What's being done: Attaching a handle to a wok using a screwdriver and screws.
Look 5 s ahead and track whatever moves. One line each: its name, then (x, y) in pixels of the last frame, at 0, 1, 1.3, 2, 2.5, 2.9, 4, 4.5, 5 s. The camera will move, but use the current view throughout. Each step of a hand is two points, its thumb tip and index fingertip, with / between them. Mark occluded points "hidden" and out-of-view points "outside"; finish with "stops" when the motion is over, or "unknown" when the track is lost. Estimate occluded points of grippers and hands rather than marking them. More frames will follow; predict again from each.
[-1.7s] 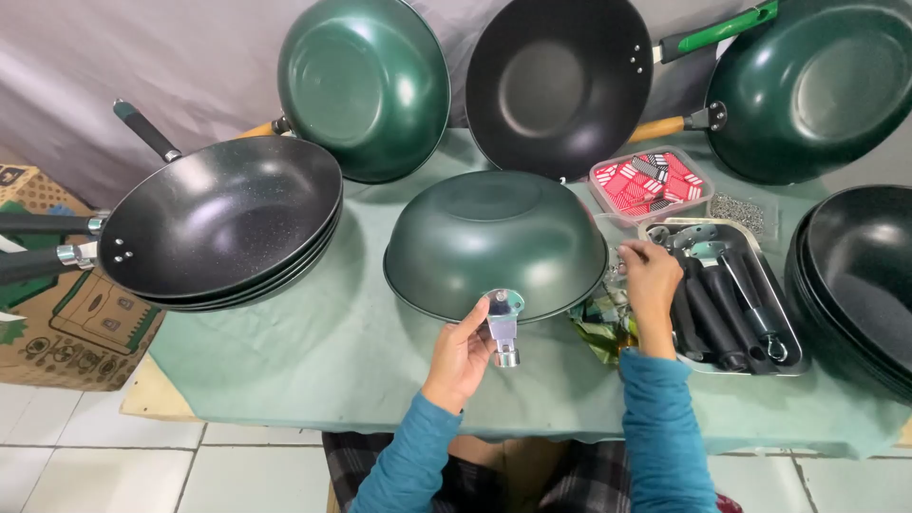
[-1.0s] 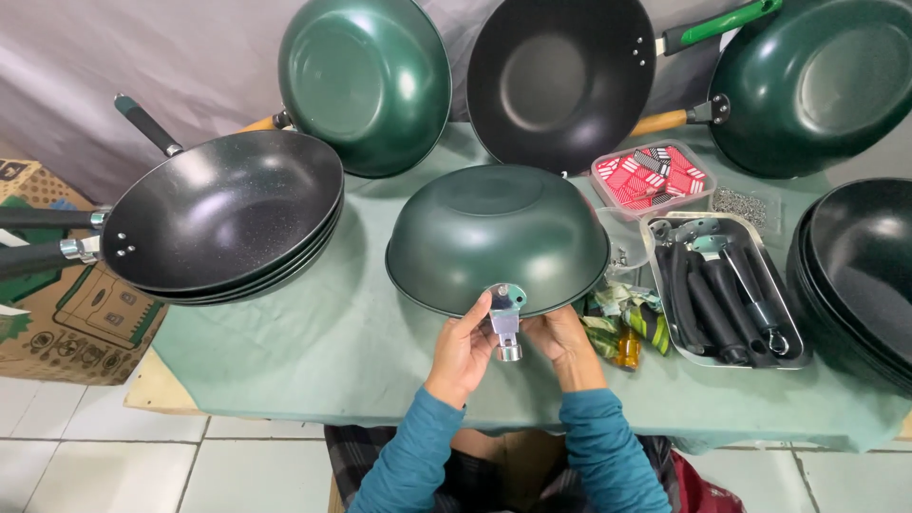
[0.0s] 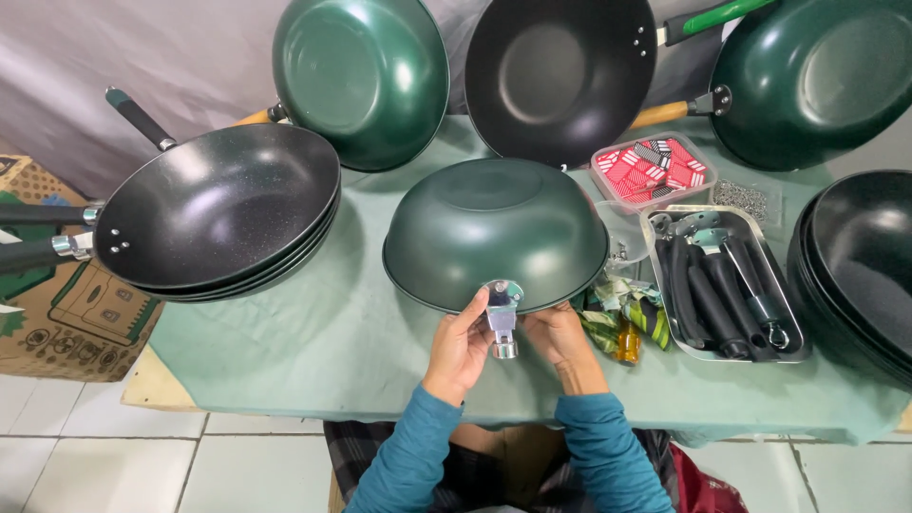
small metal nut: hidden hidden hidden (588, 264) (516, 293) stops
right hand: (517, 303)/(525, 284) (618, 242)/(614, 242) (614, 237)/(613, 237) (588, 273)/(591, 264) (525, 297)/(522, 292) (522, 296)/(519, 292) (512, 304)/(521, 292) (514, 304)/(526, 294) (565, 301)/(523, 302)

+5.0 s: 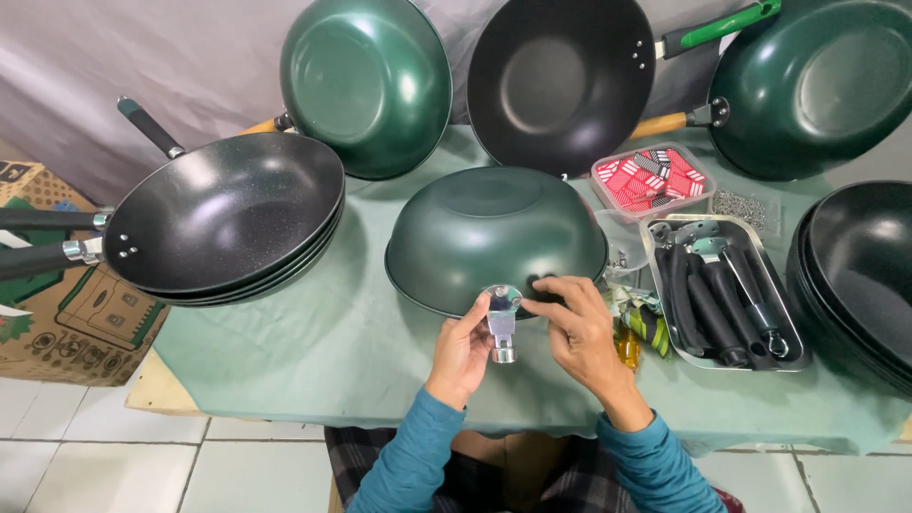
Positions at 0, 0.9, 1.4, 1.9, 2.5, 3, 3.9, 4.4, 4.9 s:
left hand: (489, 293)/(495, 312) (489, 294)/(493, 310) (486, 300)/(494, 305) (487, 307)/(493, 313) (489, 308)/(484, 327) (494, 308)/(495, 313) (489, 311)/(486, 303) (483, 313)/(481, 319) (481, 312)/(476, 328)
right hand: (566, 306)/(524, 306) (515, 306)/(521, 304) (625, 226)/(626, 219) (619, 232)/(617, 236) (622, 235)/(620, 240) (570, 322)/(568, 314) (501, 317)/(501, 305) (494, 323)/(493, 307) (544, 332)/(527, 325)

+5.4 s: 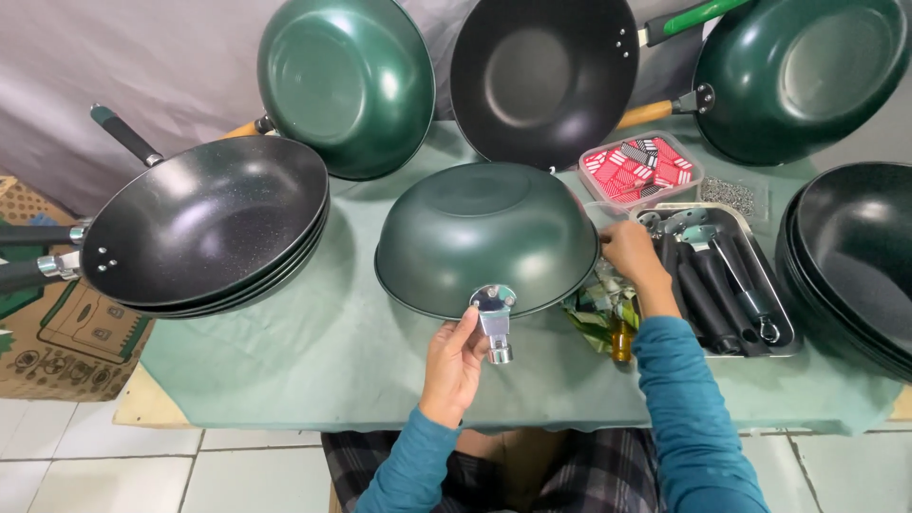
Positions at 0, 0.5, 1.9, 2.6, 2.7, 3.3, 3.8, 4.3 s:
chrome handle bracket: (494, 322) (493, 319) (491, 336) (494, 340) (495, 340) (492, 329) (491, 330) (490, 346)
right hand: (610, 246)/(598, 245) (605, 251)/(599, 242) (469, 306)/(468, 307) (467, 309)/(473, 308) (465, 310)/(478, 308) (500, 294)/(478, 309) (500, 300)/(486, 321) (465, 315)/(468, 313)

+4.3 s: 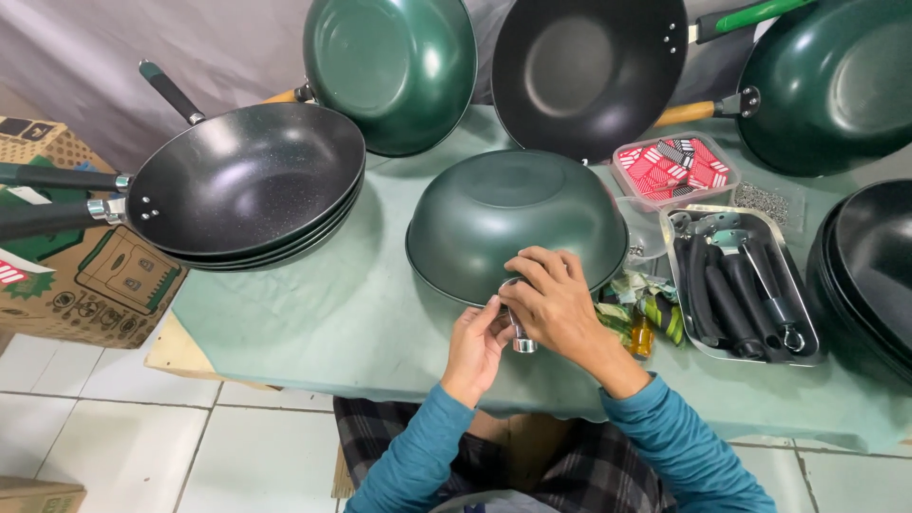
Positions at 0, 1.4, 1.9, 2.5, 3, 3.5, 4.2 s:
green wok with black speckled interior: (516, 228) (512, 226) (523, 222) (541, 236) (590, 218) (546, 197) (546, 195)
chrome handle bracket: (520, 328) (484, 314) (445, 297) (449, 305) (434, 263) (407, 219) (408, 207)
round clear plastic cup: (641, 231) (641, 231) (641, 231) (618, 165) hidden hidden hidden
left hand: (496, 297)/(493, 312) (426, 292)/(410, 248) (407, 275)/(400, 225) (426, 291)/(419, 228) (446, 277)/(451, 239) (459, 264)/(455, 262) (459, 263)/(459, 263)
right hand: (500, 294)/(504, 293) (621, 247)/(601, 214) (653, 254)/(667, 235) (620, 224)/(625, 215) (612, 238)/(622, 221) (639, 250)/(652, 223) (630, 332)/(646, 314)

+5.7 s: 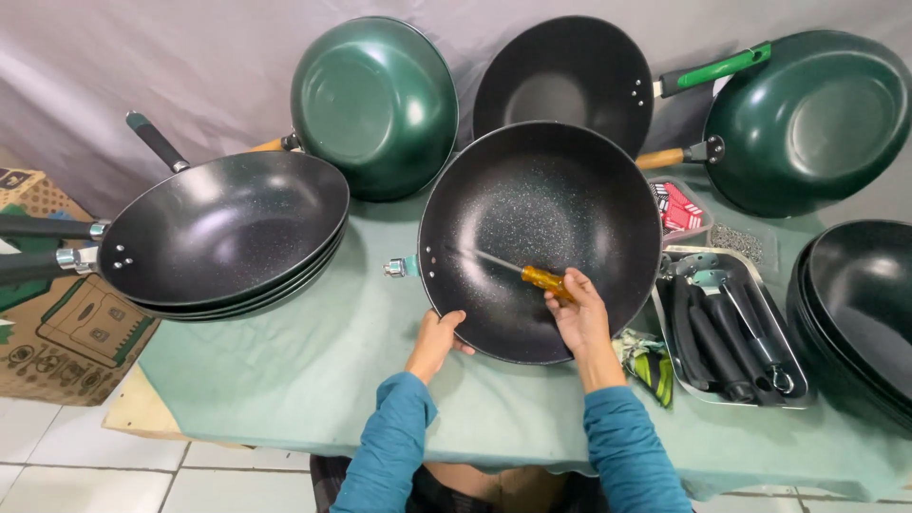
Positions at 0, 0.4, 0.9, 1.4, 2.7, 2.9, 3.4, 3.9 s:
green wok with black speckled interior: (539, 242) (552, 243) (566, 245) (566, 242) (565, 235) stops
chrome handle bracket: (403, 266) (410, 262) (424, 247) (426, 244) (417, 254) stops
amber-handled screwdriver: (524, 272) (517, 290) (520, 288) (519, 287) (516, 246) stops
left hand: (457, 315)/(455, 316) (467, 311)/(455, 290) (470, 295)/(453, 257) (463, 258)/(458, 239) (451, 274)/(436, 237) stops
right hand: (567, 276)/(569, 272) (561, 287)/(561, 283) (563, 288)/(561, 284) (563, 287)/(562, 282) (563, 240)/(567, 236) stops

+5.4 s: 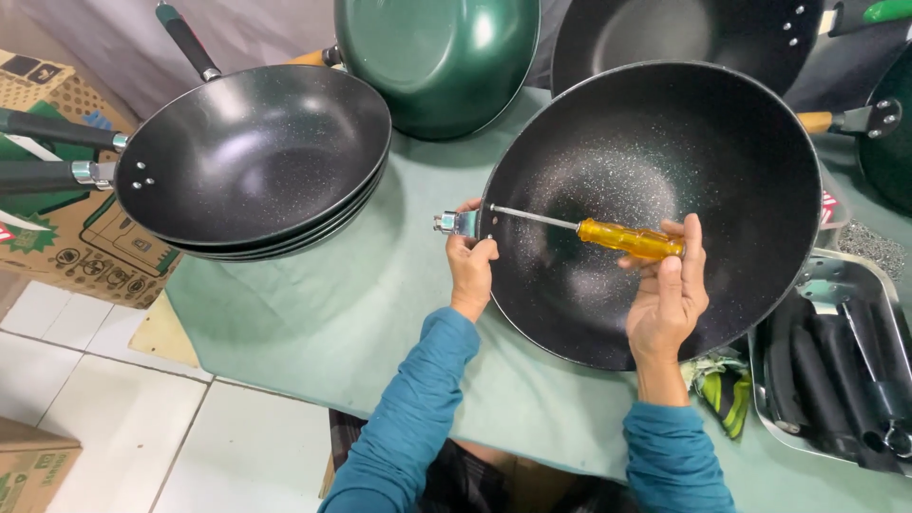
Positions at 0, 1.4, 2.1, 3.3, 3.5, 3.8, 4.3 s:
right hand: (675, 259)/(697, 219) (669, 252)/(673, 223) (664, 251)/(674, 225) (662, 248)/(669, 223) (660, 253)/(675, 218) (660, 246)/(665, 225) (667, 249)/(674, 223)

